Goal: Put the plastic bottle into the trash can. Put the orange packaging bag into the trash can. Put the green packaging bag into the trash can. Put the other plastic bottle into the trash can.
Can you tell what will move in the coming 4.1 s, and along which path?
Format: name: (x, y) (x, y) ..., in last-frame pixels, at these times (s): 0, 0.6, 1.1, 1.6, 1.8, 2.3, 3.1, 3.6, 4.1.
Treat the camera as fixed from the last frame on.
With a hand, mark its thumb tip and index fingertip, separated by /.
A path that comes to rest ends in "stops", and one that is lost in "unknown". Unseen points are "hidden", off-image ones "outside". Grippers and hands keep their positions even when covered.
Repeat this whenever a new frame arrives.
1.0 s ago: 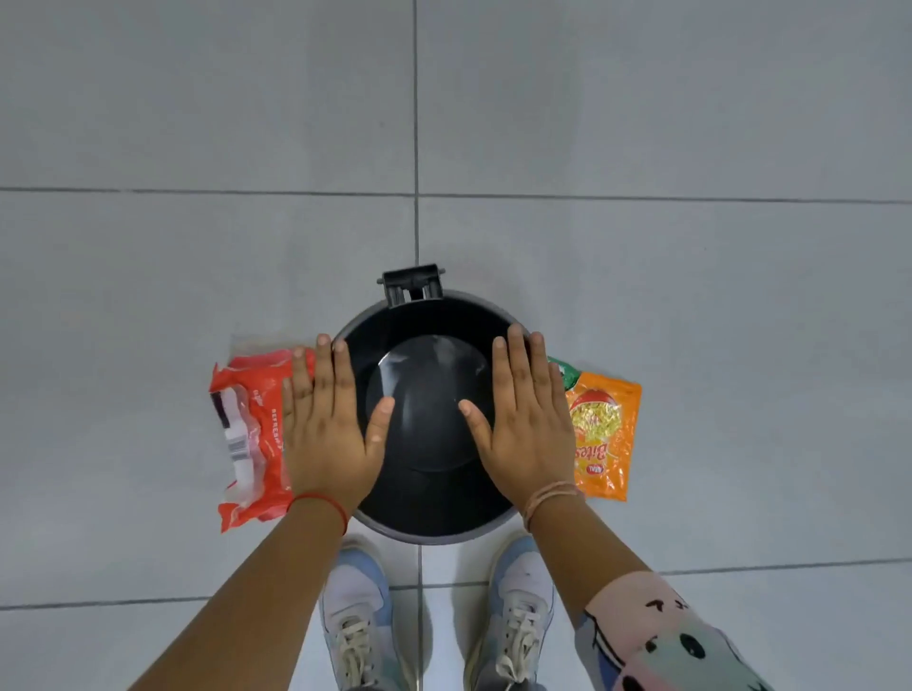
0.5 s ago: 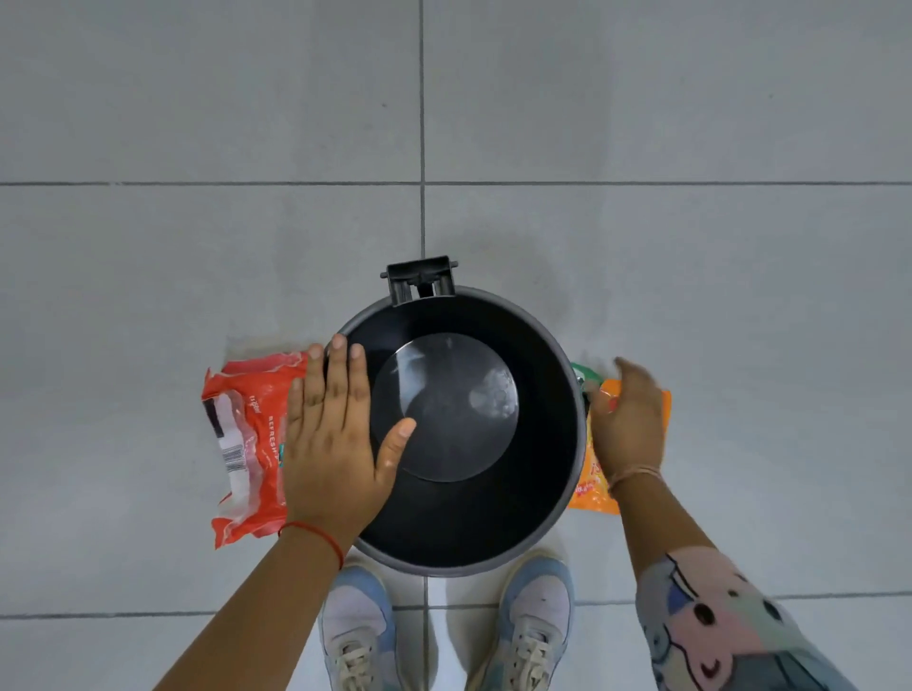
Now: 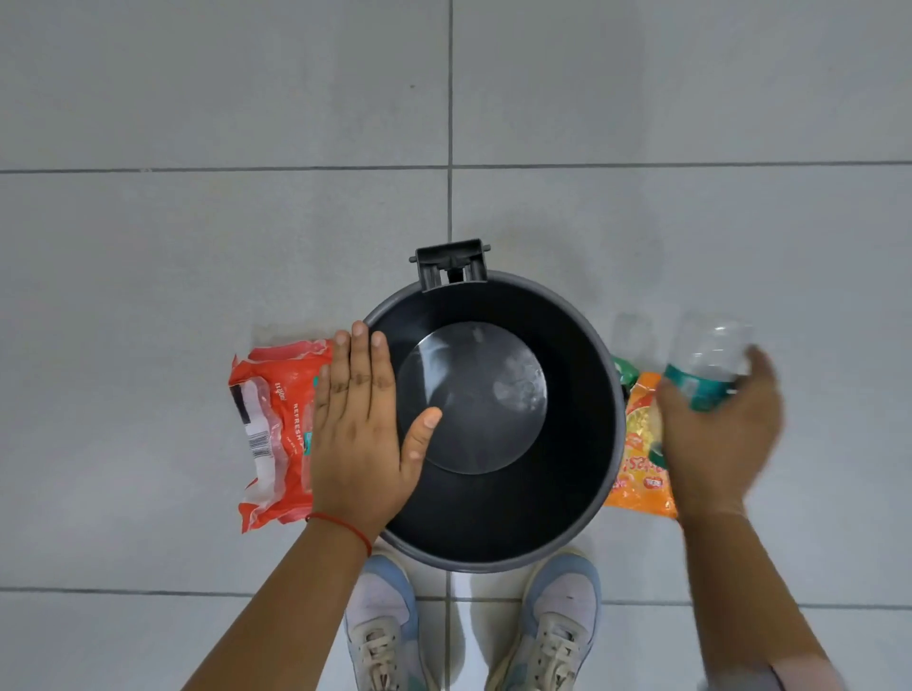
clear plastic bottle with teal label: (700, 379) (461, 391) (452, 420) (452, 420) (452, 420) hidden hidden hidden hidden
orange snack bag: (641, 449) (641, 449) (654, 446) (741, 379) (540, 402) (468, 430) stops
green packaging bag: (626, 373) (626, 373) (626, 373) (626, 373) (626, 373) (626, 373) (578, 394) (477, 398) (477, 398)
left hand: (430, 393)/(372, 334) (434, 396)/(385, 332) (439, 397)/(386, 331) (421, 391)/(384, 331) (414, 388)/(381, 329) (429, 391)/(390, 332) (422, 390)/(387, 332) (429, 396)/(397, 331) (262, 408)/(220, 380)
right hand: (673, 367)/(742, 333) (464, 397)/(500, 352) (609, 451)/(655, 439) (702, 440)/(723, 402) (467, 460)/(485, 405) (707, 369)/(752, 351) (543, 446)/(583, 364) (498, 390)/(546, 331) (531, 404)/(594, 343)

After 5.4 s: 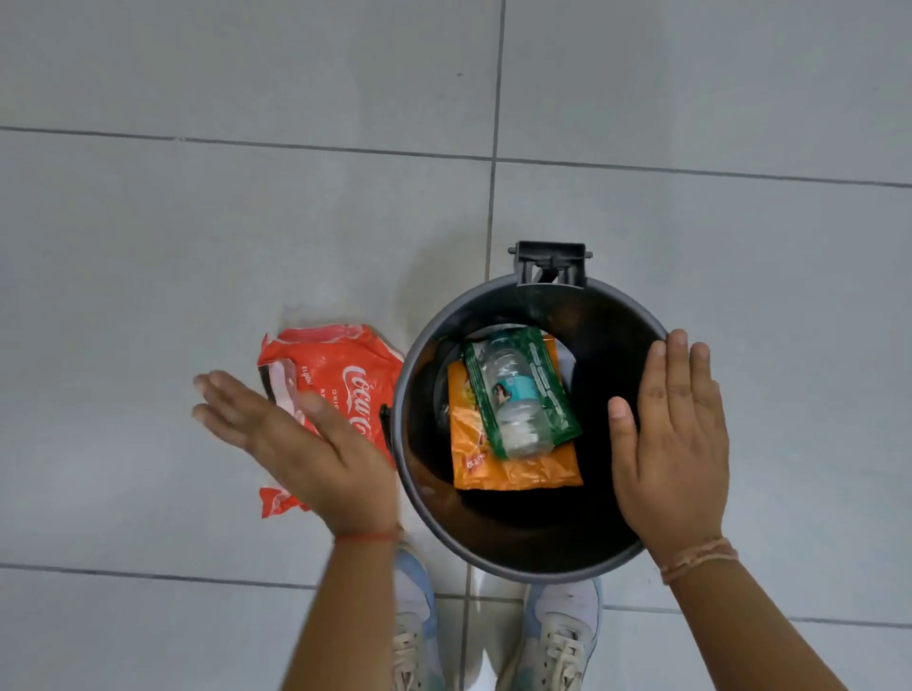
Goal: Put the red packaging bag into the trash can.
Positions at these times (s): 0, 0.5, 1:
red Coca-Cola packaging bag: (331, 403) (320, 423) (362, 455)
left hand: (302, 379)/(224, 371) (361, 432)/(327, 411) (446, 455)/(367, 396)
right hand: (621, 390)/(662, 340) (615, 393)/(662, 337) (640, 386)/(659, 339)

